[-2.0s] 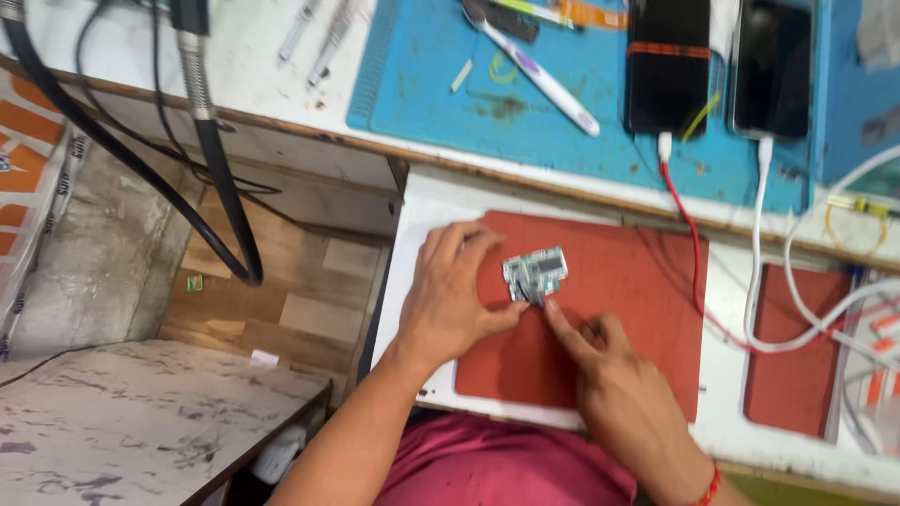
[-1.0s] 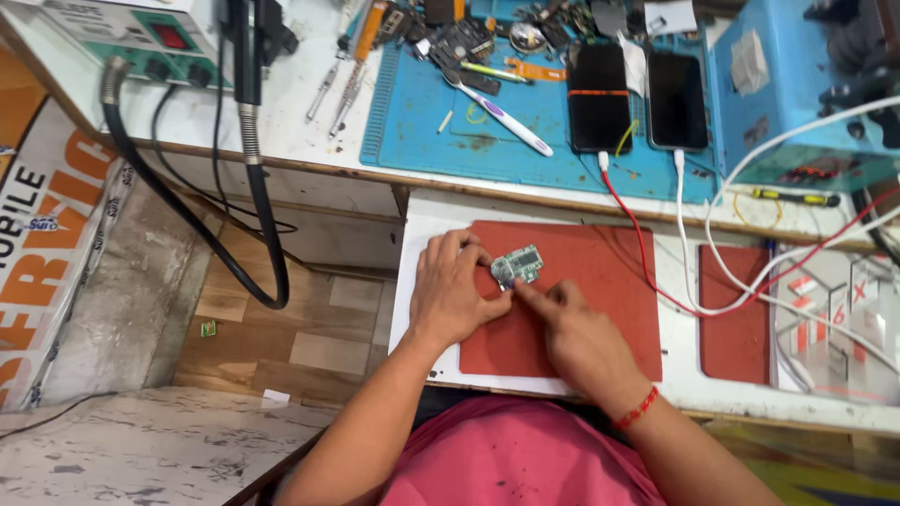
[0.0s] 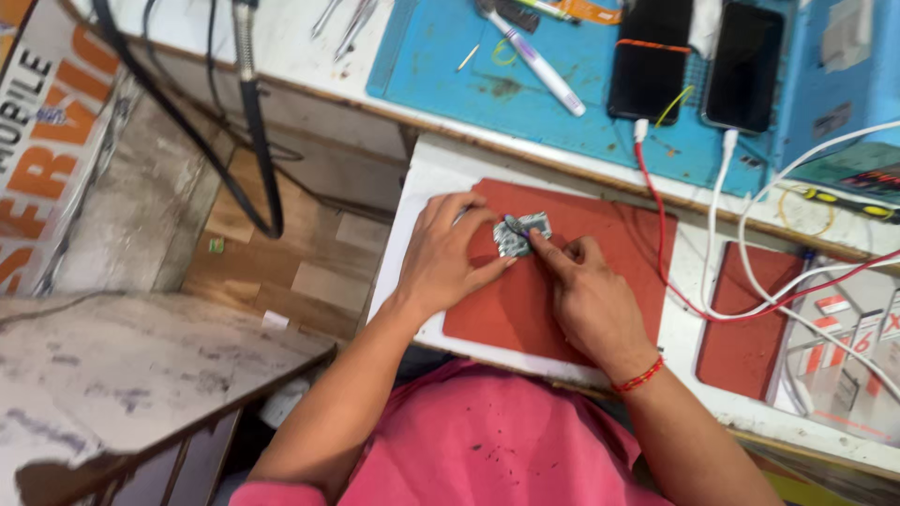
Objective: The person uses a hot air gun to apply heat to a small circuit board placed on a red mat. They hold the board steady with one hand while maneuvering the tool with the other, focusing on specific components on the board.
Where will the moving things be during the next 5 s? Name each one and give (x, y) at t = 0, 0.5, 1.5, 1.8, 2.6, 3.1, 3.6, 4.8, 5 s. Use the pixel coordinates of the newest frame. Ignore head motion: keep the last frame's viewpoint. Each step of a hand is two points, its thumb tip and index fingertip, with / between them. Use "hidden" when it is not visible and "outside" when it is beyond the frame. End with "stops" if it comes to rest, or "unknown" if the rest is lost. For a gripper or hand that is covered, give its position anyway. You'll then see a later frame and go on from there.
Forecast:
purple and teal toothbrush: (523, 232) (521, 238) (537, 241) (554, 220) (522, 253) (531, 244) (532, 246) (534, 230) (539, 230)
left hand: (511, 260)/(497, 216) (613, 456)/(631, 372) (514, 257)/(504, 218) (510, 261)/(499, 224) (505, 262)/(495, 225) (508, 260)/(494, 225) (511, 264)/(496, 215) (507, 254)/(499, 214) (509, 250)/(499, 211)
right hand: (560, 277)/(536, 235) (558, 279)/(531, 241) (576, 284)/(543, 236) (581, 267)/(563, 223) (559, 304)/(528, 253) (578, 295)/(537, 243) (584, 293)/(538, 242) (564, 282)/(543, 233) (573, 278)/(548, 231)

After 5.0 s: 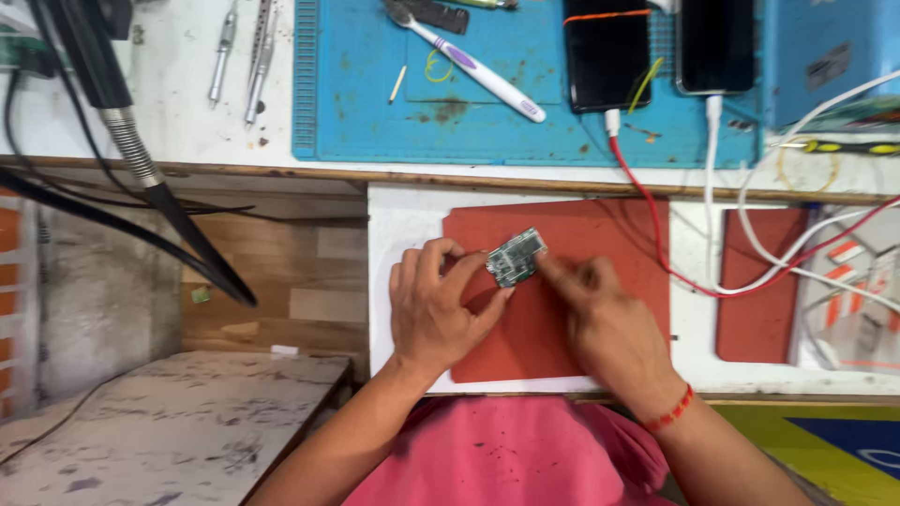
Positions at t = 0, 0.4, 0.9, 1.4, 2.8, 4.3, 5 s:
small green circuit board: (516, 259) (514, 265) (517, 267) (515, 265) (517, 265) (513, 275) (504, 289)
purple and teal toothbrush: (532, 254) (511, 281) (512, 282) (525, 265) (514, 267) (528, 236) (616, 264)
left hand: (504, 290)/(484, 253) (504, 297)/(484, 258) (502, 296)/(481, 263) (502, 298)/(481, 265) (503, 296)/(478, 255) (502, 299)/(481, 265) (405, 248)/(345, 211)
right hand: (578, 299)/(542, 254) (574, 320)/(519, 280) (570, 324)/(524, 280) (577, 309)/(532, 262) (569, 314)/(524, 269) (576, 287)/(543, 236) (625, 278)/(626, 242)

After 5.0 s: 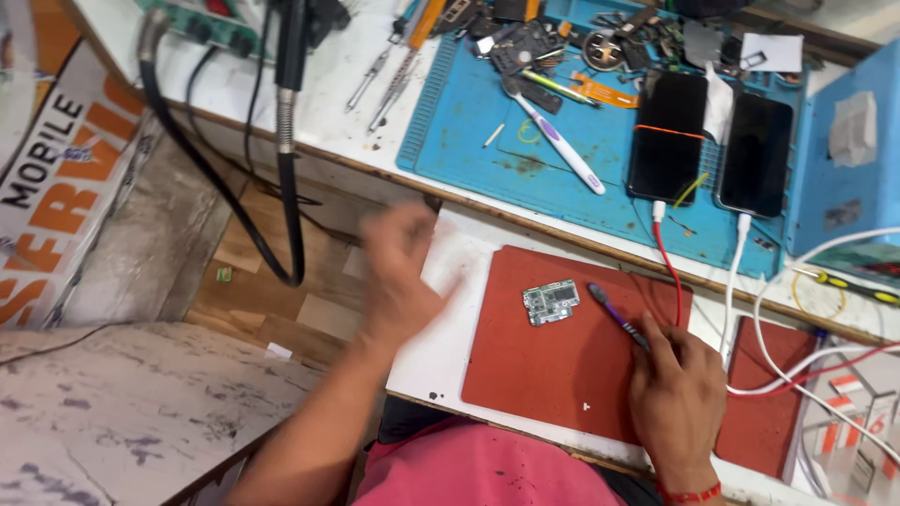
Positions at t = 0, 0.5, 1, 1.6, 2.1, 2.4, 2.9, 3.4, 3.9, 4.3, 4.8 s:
purple and teal toothbrush: (633, 332) (641, 328) (668, 339) stops
black hot air gun with hose: (291, 42) outside (496, 338) (451, 315) (463, 304) (463, 300) (457, 295) (468, 303) (470, 302) (476, 305) (465, 293)
left hand: (470, 257)/(429, 214) (256, 31)/(239, 27) (479, 321)/(486, 300) (472, 293)/(482, 284) (481, 292)/(490, 287) (484, 288)/(491, 286) (479, 280)/(486, 280) (491, 294)/(496, 288) (492, 289)/(495, 282) (494, 295)/(499, 284) (485, 278)/(486, 268)
right hand: (638, 348)/(645, 315) (640, 352)/(653, 333) (529, 359)/(556, 310) (550, 341)/(575, 302) (578, 322)/(578, 286) (574, 314)/(570, 276) (573, 316)/(568, 283) (576, 311)/(568, 275) (576, 310)/(574, 275) stops

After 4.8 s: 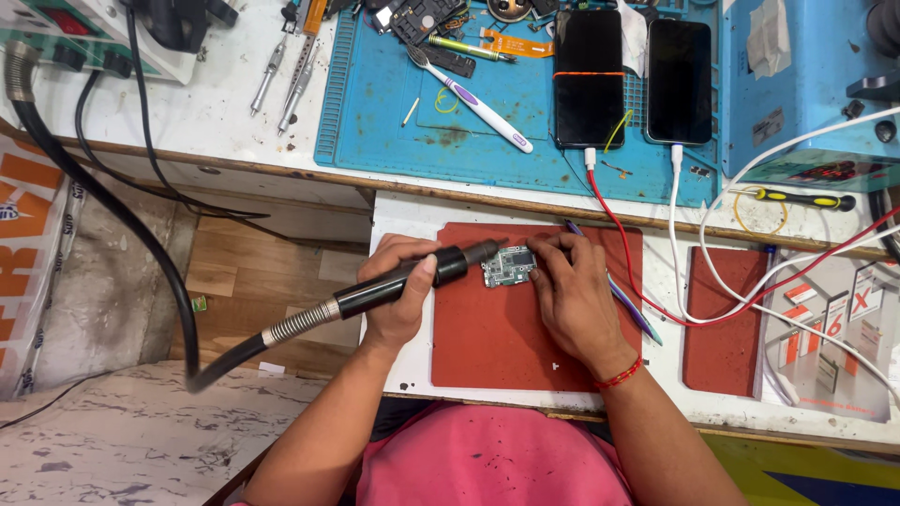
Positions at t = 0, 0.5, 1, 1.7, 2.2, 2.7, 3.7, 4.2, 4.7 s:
small green circuit board: (509, 266) (510, 276) (512, 294) (516, 282) (505, 260) (503, 244) (507, 289) stops
black hot air gun with hose: (411, 280) (416, 287) (418, 287) (422, 299) (417, 286) (424, 289) (420, 296) (425, 301) (420, 294)
left hand: (433, 260)/(435, 250) (441, 274)/(446, 264) (438, 272)/(445, 261) (449, 287)/(452, 274) (441, 273)/(445, 261) (451, 279)/(454, 268) (443, 280)/(446, 267) (451, 288)/(453, 271) (444, 277)/(444, 263)

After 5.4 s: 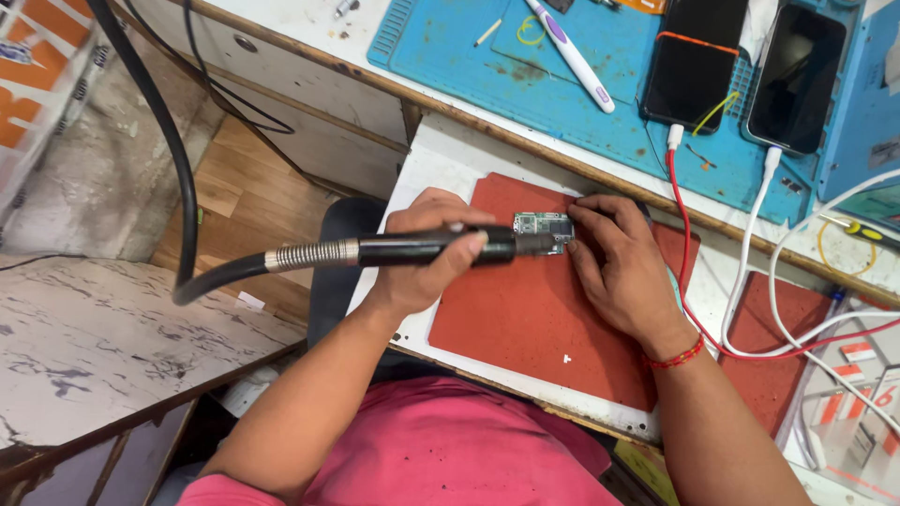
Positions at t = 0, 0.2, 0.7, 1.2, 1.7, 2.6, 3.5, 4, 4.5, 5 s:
black hot air gun with hose: (447, 247) (446, 241) (446, 249) (435, 234) (436, 237) (437, 240) (420, 256) (428, 264) (430, 262) (434, 272)
left hand: (479, 244)/(485, 224) (482, 235)/(486, 215) (482, 238)/(485, 219) (469, 224)/(472, 207) (470, 226)/(476, 210) (470, 231)/(475, 215) (453, 252)/(453, 227) (467, 265)/(459, 234) (468, 266)/(461, 233) (474, 275)/(472, 242)

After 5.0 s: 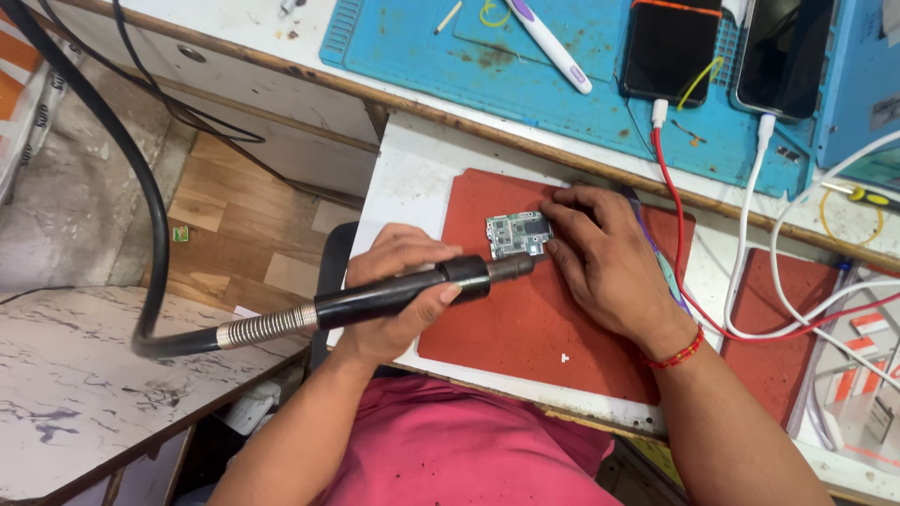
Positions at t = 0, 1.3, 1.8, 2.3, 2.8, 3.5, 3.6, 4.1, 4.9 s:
black hot air gun with hose: (415, 290) (398, 258) (410, 268) (414, 270) (412, 273) (405, 265) (420, 284) (413, 274) (407, 270)
left hand: (457, 290)/(452, 254) (435, 248)/(424, 227) (454, 261)/(442, 238) (457, 271)/(445, 241) (457, 269)/(446, 243) (444, 258)/(436, 237) (459, 284)/(453, 257) (455, 269)/(446, 244) (450, 267)/(441, 241)

